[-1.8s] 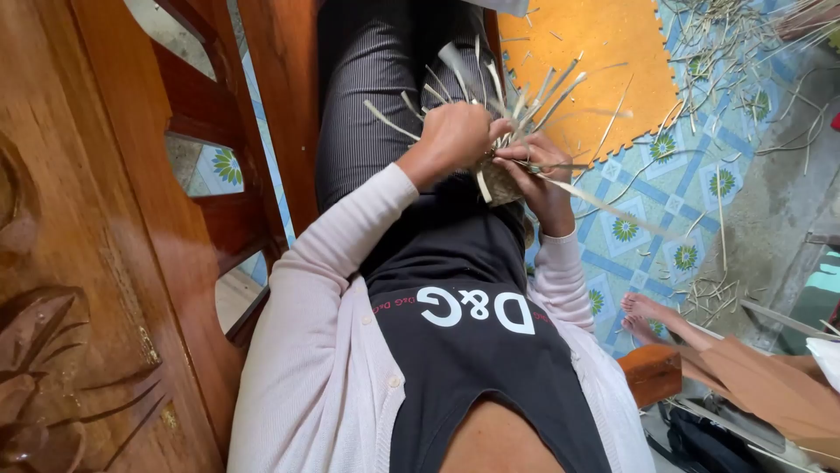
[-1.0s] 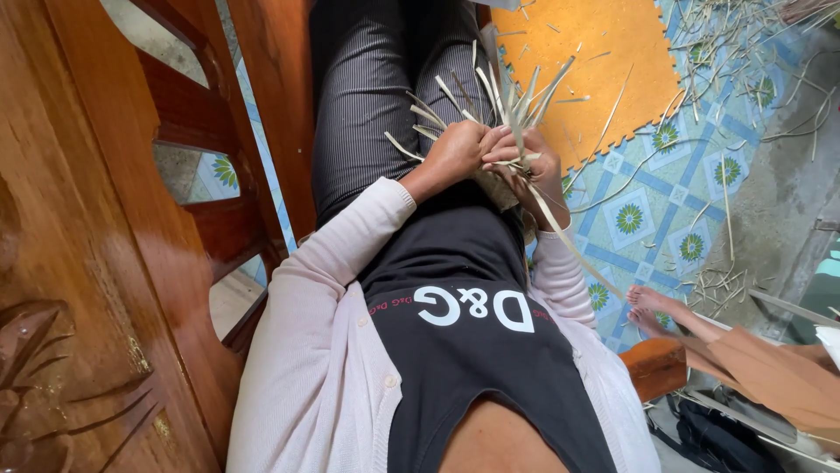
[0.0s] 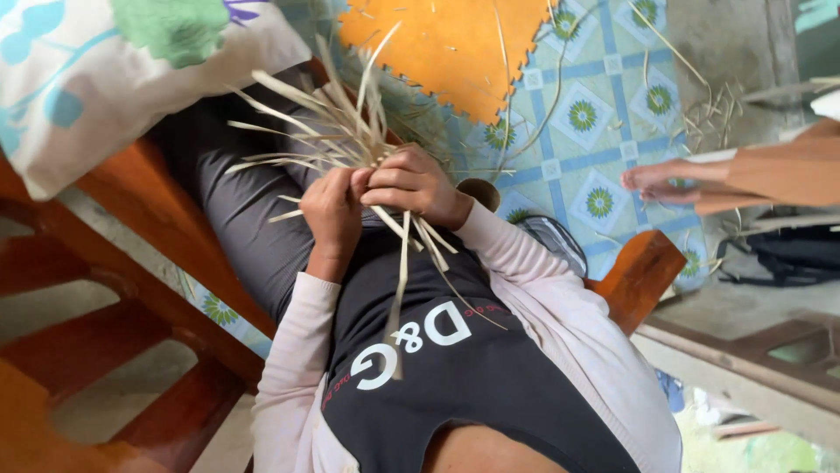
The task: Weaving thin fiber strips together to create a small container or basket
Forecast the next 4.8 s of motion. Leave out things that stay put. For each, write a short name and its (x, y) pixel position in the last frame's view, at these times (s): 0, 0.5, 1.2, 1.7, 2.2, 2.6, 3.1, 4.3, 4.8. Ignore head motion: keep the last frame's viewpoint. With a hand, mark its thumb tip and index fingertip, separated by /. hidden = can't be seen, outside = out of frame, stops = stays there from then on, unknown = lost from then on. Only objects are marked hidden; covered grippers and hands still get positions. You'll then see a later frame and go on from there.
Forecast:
partly woven fiber basket: (367, 155) (364, 155) (359, 171) (363, 176) (363, 176) (367, 177) (363, 173) (353, 149) (354, 150)
left hand: (363, 168)/(361, 175) (347, 162)/(346, 174) (342, 158)/(350, 176) (343, 153)/(348, 180) (341, 151)/(352, 173) (345, 148)/(359, 170) (343, 148)/(353, 171) (349, 160)/(347, 157) (353, 165)/(353, 163)
right hand: (374, 203)/(364, 199) (372, 193)/(358, 188) (361, 200)/(356, 174) (339, 160)/(344, 161) (344, 183)/(335, 169) (344, 165)/(344, 165) (344, 169)/(345, 165) (370, 196)/(362, 196) (370, 150)/(358, 143)

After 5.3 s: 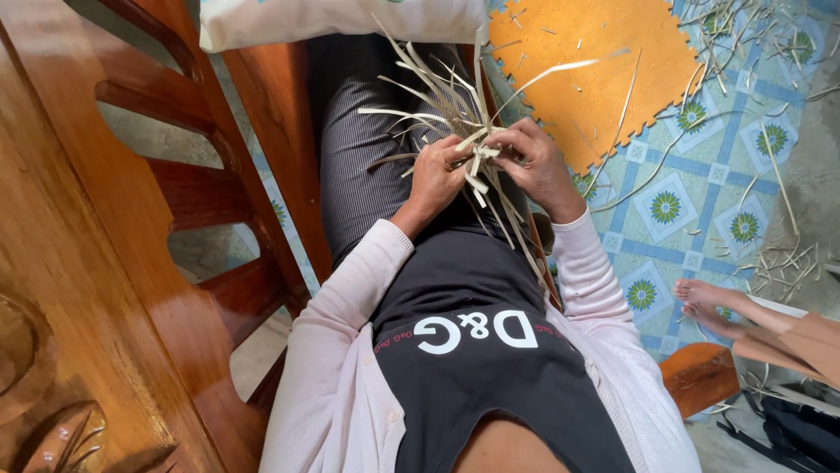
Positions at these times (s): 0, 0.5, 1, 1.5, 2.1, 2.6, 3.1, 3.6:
left hand: (483, 157)/(477, 155) (479, 155)/(478, 163) (464, 151)/(462, 166) (471, 174)/(468, 170) (465, 158)/(454, 155) (472, 157)/(462, 157) (476, 154)/(473, 156) (467, 158)/(466, 162)
right hand: (486, 156)/(481, 139) (488, 169)/(495, 147) (475, 173)/(484, 150) (478, 172)/(484, 155) (470, 168)/(474, 154) (497, 166)/(499, 136) (483, 148)/(487, 146) (469, 154)/(474, 142)

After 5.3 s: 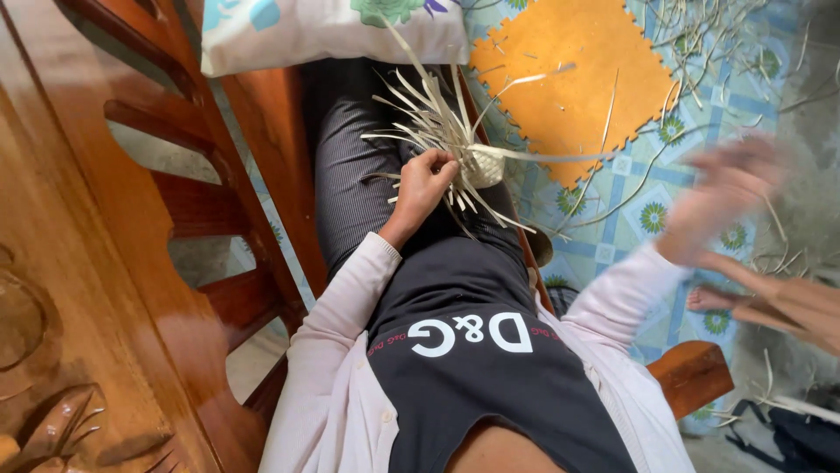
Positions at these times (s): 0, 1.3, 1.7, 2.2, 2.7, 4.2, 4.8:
partly woven fiber basket: (478, 163) (478, 173) (474, 172) (475, 169) (477, 172) (468, 176) (464, 177)
left hand: (456, 163)/(457, 161) (469, 174)/(467, 171) (466, 168)/(463, 162) (469, 171)/(468, 173) (469, 171)/(465, 173) (462, 158)/(464, 180) (462, 178)/(465, 182)
right hand: (720, 164)/(714, 162) (464, 166)/(466, 156) (472, 155)/(474, 153) (476, 179)/(473, 172) (476, 173)/(481, 169) (462, 187)/(469, 159) (460, 185)/(458, 174)

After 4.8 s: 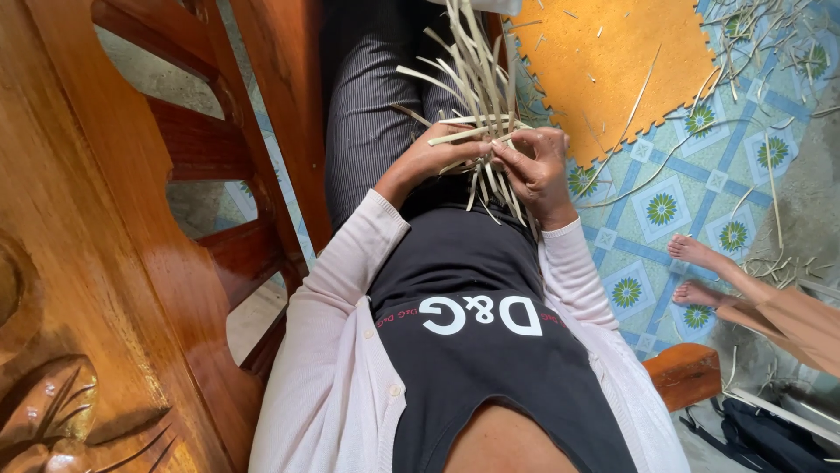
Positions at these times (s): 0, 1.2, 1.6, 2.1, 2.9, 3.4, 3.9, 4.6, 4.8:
left hand: (498, 149)/(499, 153) (499, 137)/(492, 142) (498, 137)/(495, 142) (494, 141)/(496, 140) (505, 137)/(505, 132) (508, 142)/(505, 134) (517, 140)/(508, 146) stops
right hand: (491, 156)/(492, 142) (510, 165)/(514, 137) (508, 128)/(512, 130) (495, 137)/(503, 135) (508, 134)/(510, 132) (510, 126)/(509, 126) (510, 158)/(508, 156) (515, 157)/(518, 153) (518, 165)/(513, 158)

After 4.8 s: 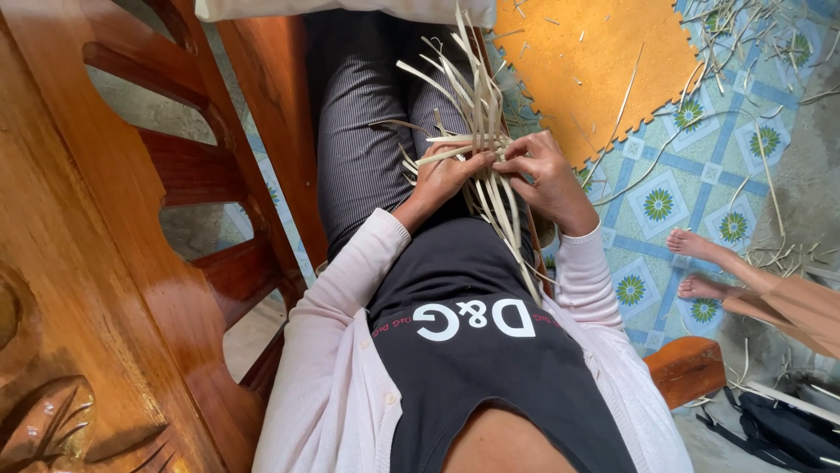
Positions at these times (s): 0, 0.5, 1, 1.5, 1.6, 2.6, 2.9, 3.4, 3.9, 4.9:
partly woven fiber basket: (496, 155) (505, 163) (494, 158) (490, 164) (491, 165) (495, 155) (499, 149) (503, 144) (511, 115) (544, 119)
left hand: (500, 151)/(493, 148) (501, 162)/(489, 161) (492, 143)/(486, 162) (475, 159)/(471, 157) (476, 156)/(471, 156) (477, 141)/(483, 135) (474, 138)/(477, 129) (475, 129)/(477, 120) (473, 127)/(476, 120) (496, 124)/(502, 114)
right hand: (503, 172)/(497, 165) (504, 168)/(510, 169) (494, 171)/(492, 148) (503, 162)/(490, 150) (505, 160)/(492, 147) (489, 132)/(498, 122) (517, 166)/(523, 123) (547, 120)/(535, 116) (612, 123)/(602, 100) (563, 133)/(593, 99)

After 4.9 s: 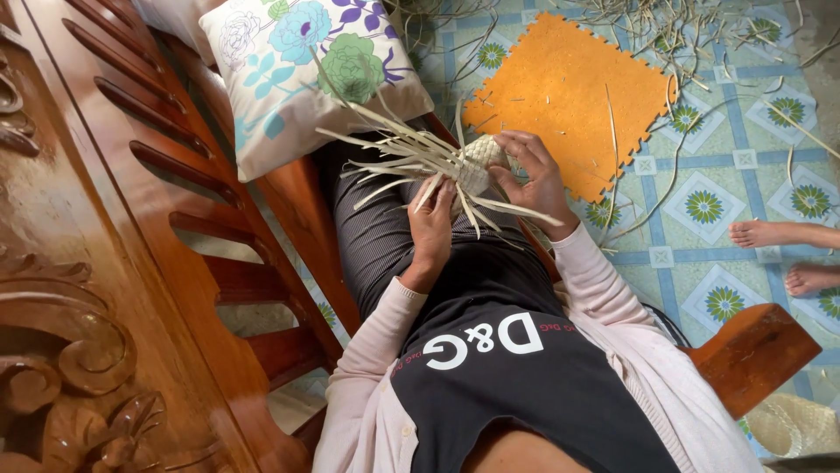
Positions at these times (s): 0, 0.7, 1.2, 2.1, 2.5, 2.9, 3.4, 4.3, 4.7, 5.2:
partly woven fiber basket: (475, 164) (479, 164) (442, 174) (481, 193) (483, 190) (487, 160) (648, 69) outside outside (812, 20)
floral pillow: (312, 76) (312, 76) (312, 76) (346, 12) (290, 0) (266, 66) stops
left hand: (447, 182)/(450, 174) (452, 185)/(455, 179) (417, 203)/(420, 209) (453, 217)/(452, 206) (438, 224)/(448, 216) (447, 185)/(452, 188) (593, 85)/(602, 80) outside outside outside
right hand: (488, 167)/(494, 136) (495, 152)/(506, 129) (410, 120)/(407, 135) (401, 21)/(401, 31) outside (411, 102)/(406, 88) (537, 236)/(536, 230) (617, 216)/(625, 208) (652, 203)/(664, 188) (634, 203)/(634, 195)

